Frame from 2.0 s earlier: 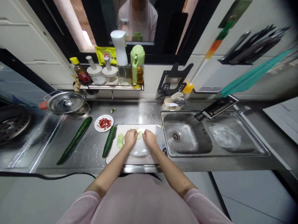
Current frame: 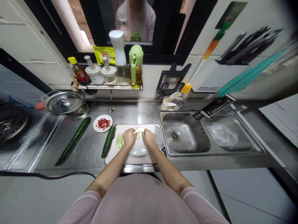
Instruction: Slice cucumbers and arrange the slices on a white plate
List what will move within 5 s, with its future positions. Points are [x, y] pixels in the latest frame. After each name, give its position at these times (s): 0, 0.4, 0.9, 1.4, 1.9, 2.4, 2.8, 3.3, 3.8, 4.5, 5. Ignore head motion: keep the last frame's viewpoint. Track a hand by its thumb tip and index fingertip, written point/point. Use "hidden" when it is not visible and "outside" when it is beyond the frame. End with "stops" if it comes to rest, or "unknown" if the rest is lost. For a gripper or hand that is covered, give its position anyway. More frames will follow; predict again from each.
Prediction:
thin cucumber slice: hidden hidden hidden hidden [122, 145] [121, 145] [121, 145] [121, 141] [124, 140] [135, 139] [134, 138]
left hand: [136, 133]/[135, 132] [126, 132]/[125, 131] [119, 152]/[118, 149] [120, 149]/[115, 145] [120, 149]/[121, 147] [121, 148]/[119, 144] [120, 147]/[119, 144] [120, 142]/[120, 137] [122, 140]/[121, 135] [115, 143]/[118, 140] [131, 136]/[132, 135]
right hand: [143, 132]/[144, 132] [152, 134]/[151, 136] [156, 145]/[155, 146] [149, 149]/[148, 149] [149, 151]/[147, 151] [147, 152]/[146, 153] [147, 153]/[146, 154] [147, 150]/[146, 151] [127, 140]/[130, 140] [135, 138]/[138, 139] [136, 138]/[139, 138]

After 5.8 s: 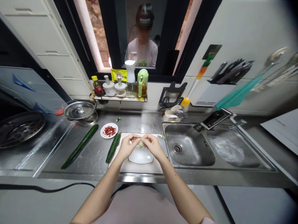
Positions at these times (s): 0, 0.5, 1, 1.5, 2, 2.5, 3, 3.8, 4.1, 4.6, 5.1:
thin cucumber slice: [141, 142] [143, 144] [144, 144] [144, 145] [147, 150] [150, 154] [149, 151] stops
left hand: [140, 139]/[140, 139] [141, 140]/[141, 140] [140, 141]/[142, 140] [141, 144]/[142, 142] [144, 148]/[145, 147] [147, 149]/[148, 148] [147, 148]/[148, 143] [148, 148]/[148, 147] stops
right hand: [142, 138]/[143, 141] [143, 139]/[144, 141] [144, 140]/[146, 142] [145, 143]/[147, 145] [147, 147]/[148, 149] [150, 152]/[151, 155] [151, 151]/[151, 152] [150, 154]/[149, 151] stops

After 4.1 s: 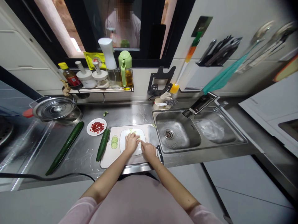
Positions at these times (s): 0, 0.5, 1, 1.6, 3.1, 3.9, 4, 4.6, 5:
thin cucumber slice: hidden hidden hidden hidden [114, 144] [114, 144] [114, 144] [114, 144] [118, 134]
left hand: [140, 140]/[140, 137] [140, 140]/[140, 137] [140, 140]/[139, 138] [140, 140]/[140, 137] [114, 146]/[111, 142] [113, 147]/[109, 144] [113, 147]/[110, 144] [112, 145]/[113, 145] [115, 133]/[113, 132]
right hand: [142, 145]/[141, 142] [142, 145]/[142, 143] [142, 145]/[141, 142] [142, 145]/[141, 143] [153, 141]/[151, 139] [150, 145]/[148, 143] [150, 146]/[148, 144] [146, 147]/[145, 145] [140, 137]/[138, 136]

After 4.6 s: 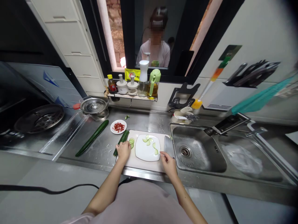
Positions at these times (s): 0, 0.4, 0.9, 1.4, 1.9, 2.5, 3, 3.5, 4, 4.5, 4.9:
thin cucumber slice: [131, 145] [139, 135] [149, 129] [152, 134] [154, 137] [154, 140] [151, 141] stops
left hand: [129, 145]/[130, 145] [137, 133]/[135, 132] [147, 128]/[144, 126] [152, 131]/[151, 130] [152, 134]/[153, 134] [150, 139]/[152, 137] [150, 142]/[151, 141] [153, 145]/[150, 137] stops
right hand: [162, 155]/[160, 153] [158, 142]/[156, 141] [152, 128]/[152, 130] [155, 130]/[155, 133] [155, 133]/[156, 136] [155, 138]/[155, 140] [154, 143]/[154, 145] stops

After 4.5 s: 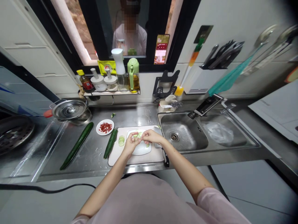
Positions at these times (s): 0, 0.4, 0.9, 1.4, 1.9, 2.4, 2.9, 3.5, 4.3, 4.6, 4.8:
thin cucumber slice: [141, 137] [141, 137] [144, 139] [145, 140] stops
left hand: [142, 139]/[138, 133] [142, 138]/[138, 134] [143, 141]/[141, 137] [142, 140]/[144, 140] stops
right hand: [142, 139]/[142, 141] [142, 138]/[144, 140] [145, 140]/[148, 140] [150, 140]/[150, 141] [150, 140]/[150, 139] [151, 138]/[153, 138] [149, 142]/[150, 142] [149, 143]/[148, 143] [151, 141]/[149, 140] stops

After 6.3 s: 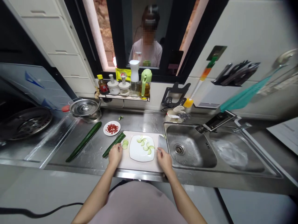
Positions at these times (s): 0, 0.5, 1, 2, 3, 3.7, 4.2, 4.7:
thin cucumber slice: [125, 146] [125, 146] [124, 145] [140, 139] [142, 141] [144, 144] stops
left hand: [121, 147]/[121, 145] [124, 148]/[122, 146] [123, 147]/[123, 145] [139, 137]/[137, 131] [142, 138]/[141, 136] [143, 141]/[143, 140] stops
right hand: [159, 151]/[157, 149] [157, 152]/[156, 151] [155, 155]/[154, 154] [143, 136]/[142, 136] [143, 138]/[144, 140] [145, 139]/[146, 142] stops

